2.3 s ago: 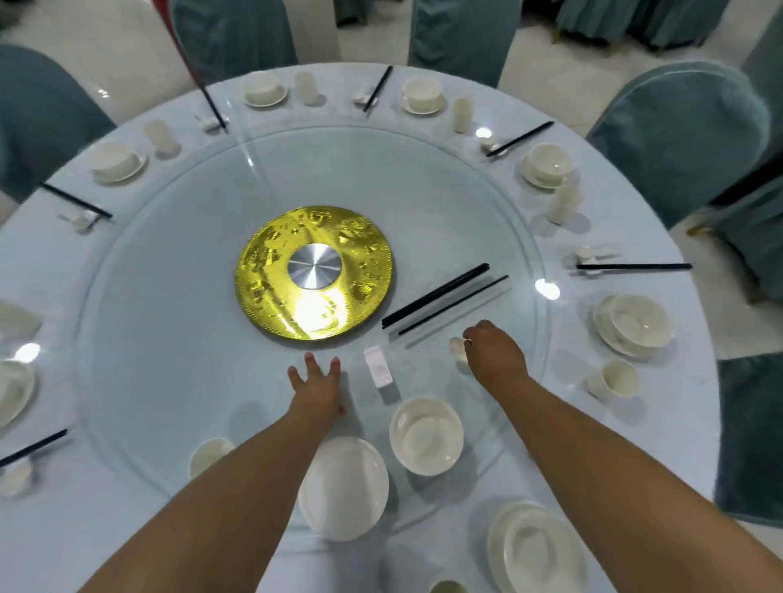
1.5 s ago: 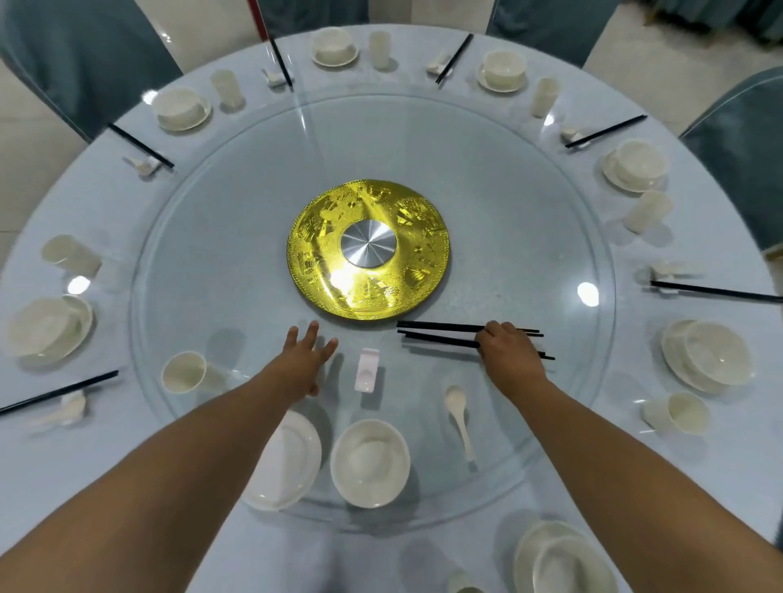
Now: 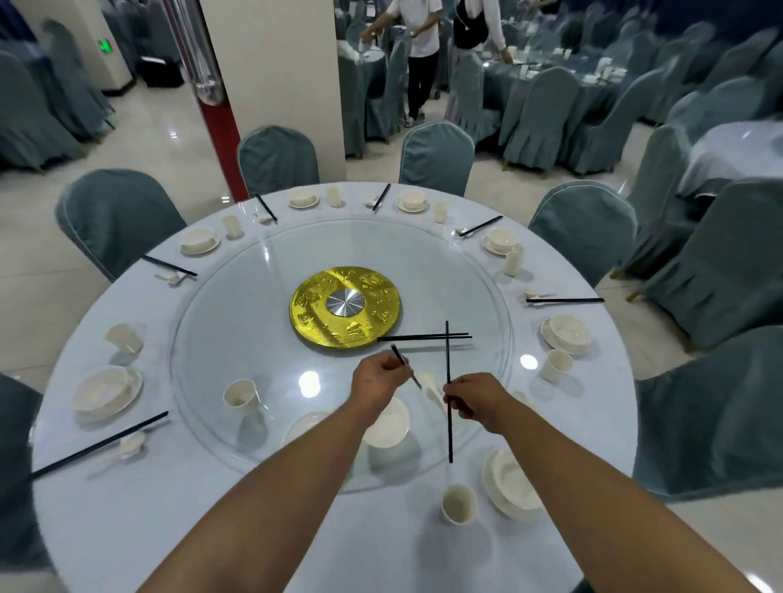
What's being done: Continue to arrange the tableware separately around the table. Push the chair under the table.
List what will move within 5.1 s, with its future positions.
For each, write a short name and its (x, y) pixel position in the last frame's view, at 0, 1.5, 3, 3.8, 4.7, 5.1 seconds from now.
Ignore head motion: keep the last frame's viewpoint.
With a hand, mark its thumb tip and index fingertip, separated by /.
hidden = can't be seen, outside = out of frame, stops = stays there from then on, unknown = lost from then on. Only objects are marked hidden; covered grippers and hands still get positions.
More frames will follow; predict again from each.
pair of black chopsticks: (449, 391) (508, 426) (550, 431) (539, 453) stops
left hand: (412, 371)/(409, 366) (486, 389)/(485, 396) (485, 395)/(480, 400) (231, 554)/(220, 577) outside outside
right hand: (447, 392)/(446, 397) (499, 420)/(503, 429) (554, 434)/(557, 441) (379, 524)/(384, 543) outside outside

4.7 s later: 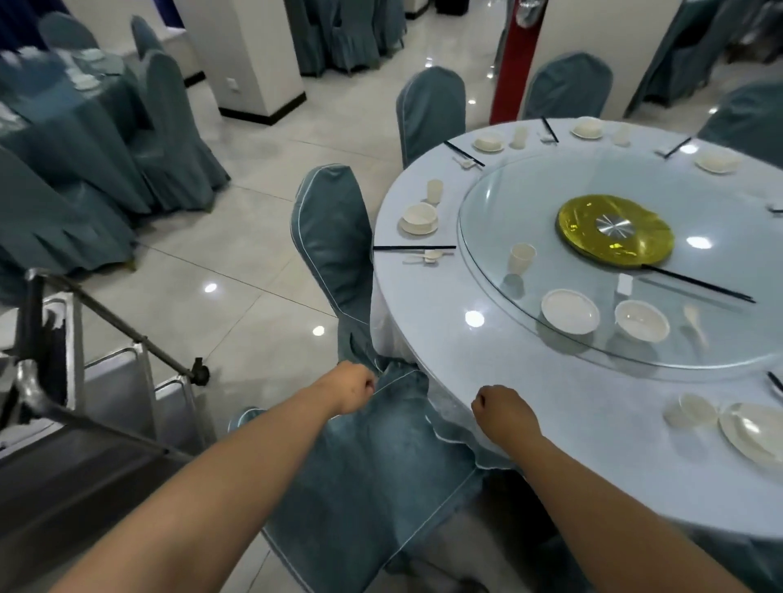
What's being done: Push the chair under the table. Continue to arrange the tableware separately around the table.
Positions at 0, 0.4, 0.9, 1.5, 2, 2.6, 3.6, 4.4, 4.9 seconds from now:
chair with teal cover: (367, 483) (367, 483) (379, 473) (389, 484) (404, 490) (403, 480) stops
small white plate: (570, 312) (570, 312) (570, 312) (570, 312) (570, 312) (570, 312) (570, 312) (571, 314) (556, 358)
left hand: (362, 386)/(367, 397) (318, 395)/(320, 403) (223, 494)/(264, 475) (247, 505)/(286, 509) (280, 510)/(308, 525) (306, 344)/(300, 351) (429, 248)/(416, 250) (505, 286)/(517, 288) (510, 288)/(511, 293)
right hand: (482, 399)/(484, 415) (408, 435)/(408, 453) (263, 516)/(314, 490) outside/(317, 574) outside/(344, 588) (339, 384)/(341, 411) (465, 306)/(457, 320) (566, 325)/(551, 336) (550, 376)/(534, 374)

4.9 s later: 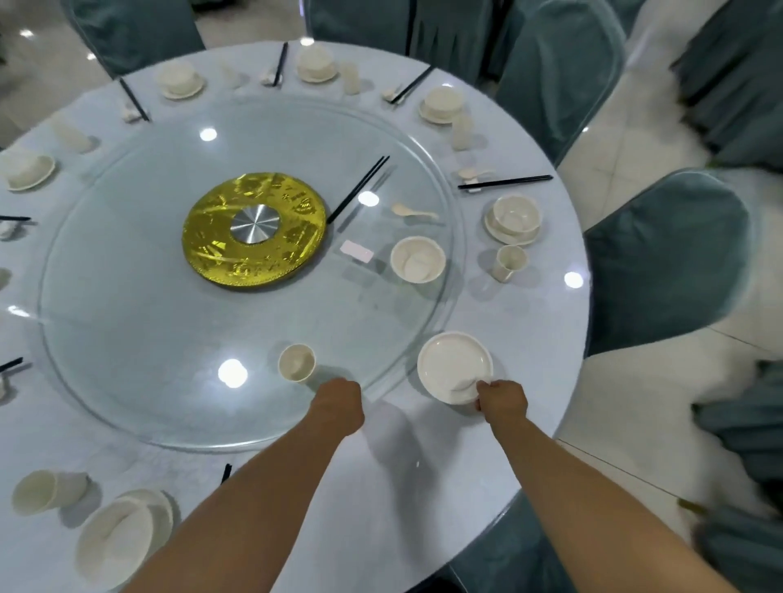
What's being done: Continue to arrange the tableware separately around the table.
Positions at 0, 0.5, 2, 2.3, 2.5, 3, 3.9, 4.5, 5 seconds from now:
small white plate: (455, 368) (473, 401) (453, 403) stops
cream cup: (297, 363) (297, 363) (375, 417) (392, 429) stops
white bowl: (417, 260) (417, 260) (417, 260) (417, 260) (417, 260) (417, 260) (377, 327) (467, 390) (464, 397)
left hand: (350, 400)/(351, 396) (348, 400)/(351, 395) (378, 446)/(376, 398) (395, 458)/(394, 409) (406, 408)/(387, 378) (337, 401)/(349, 370) (327, 393)/(313, 342) (331, 390)/(316, 342) (322, 395)/(310, 345)
right hand: (481, 385)/(476, 402) (497, 424)/(492, 439) (469, 410)/(459, 428) (471, 425)/(463, 445) (472, 417)/(462, 438) (450, 374)/(451, 393) (401, 343)/(395, 344) (493, 412)/(487, 412) (488, 414)/(481, 435)

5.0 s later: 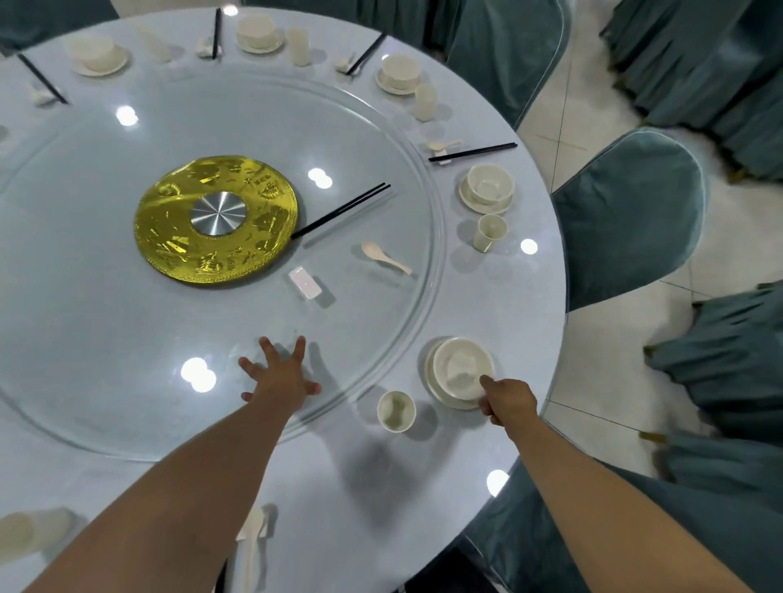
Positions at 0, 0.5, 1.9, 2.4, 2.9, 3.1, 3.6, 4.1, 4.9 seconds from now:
white chopstick rest: (305, 284) (305, 284) (450, 297) (465, 301) (450, 295) stops
white soup spoon: (383, 257) (383, 257) (383, 257) (383, 257) (383, 257) (383, 257) (331, 306) (434, 271) (459, 276)
glass turntable with gold center: (218, 214) (204, 214) (227, 206) (236, 205) (236, 205) (225, 209) (218, 214) (224, 209) (224, 209)
left hand: (322, 386)/(301, 337) (299, 400)/(282, 346) (304, 359)/(270, 329) (342, 342)/(305, 307) (347, 324)/(314, 284) (329, 343)/(293, 304) (305, 369)/(275, 324) stops
right hand: (489, 381)/(484, 402) (387, 315)/(393, 326) (467, 303)/(467, 291) (480, 304)/(476, 285) (447, 305)/(453, 277) (433, 294)/(443, 274) (349, 326)/(353, 321) (447, 289)/(451, 289) (470, 285)/(472, 281)

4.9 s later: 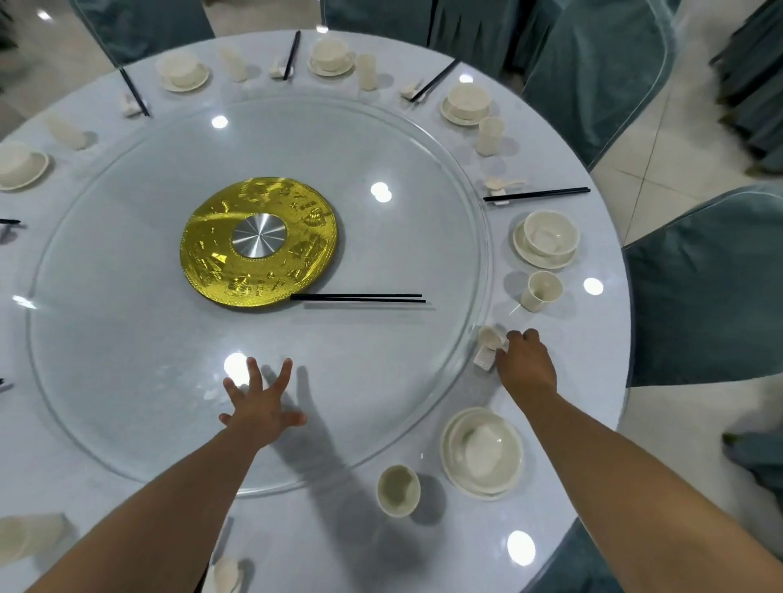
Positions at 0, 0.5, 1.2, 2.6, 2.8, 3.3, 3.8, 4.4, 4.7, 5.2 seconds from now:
pair of black chopsticks: (358, 297) (348, 305) (329, 334) (385, 501) (411, 493) (464, 440) (498, 387) (531, 395) (524, 387) (520, 383)
left hand: (310, 414)/(288, 359) (291, 424)/(276, 365) (257, 432)/(253, 369) (415, 439)/(425, 436) (425, 423)/(434, 424) (455, 394)/(452, 399) (473, 369)/(471, 377) (370, 394)/(363, 354) (367, 397)/(361, 356) (362, 402)/(358, 358)
right hand: (508, 350)/(512, 344) (411, 323)/(404, 297) (405, 357)/(394, 347) (407, 380)/(405, 390) (419, 374)/(415, 384) (470, 366)/(476, 387) (507, 404)/(520, 419) (557, 419)/(561, 421) (553, 408)/(554, 409) (549, 404)/(549, 401)

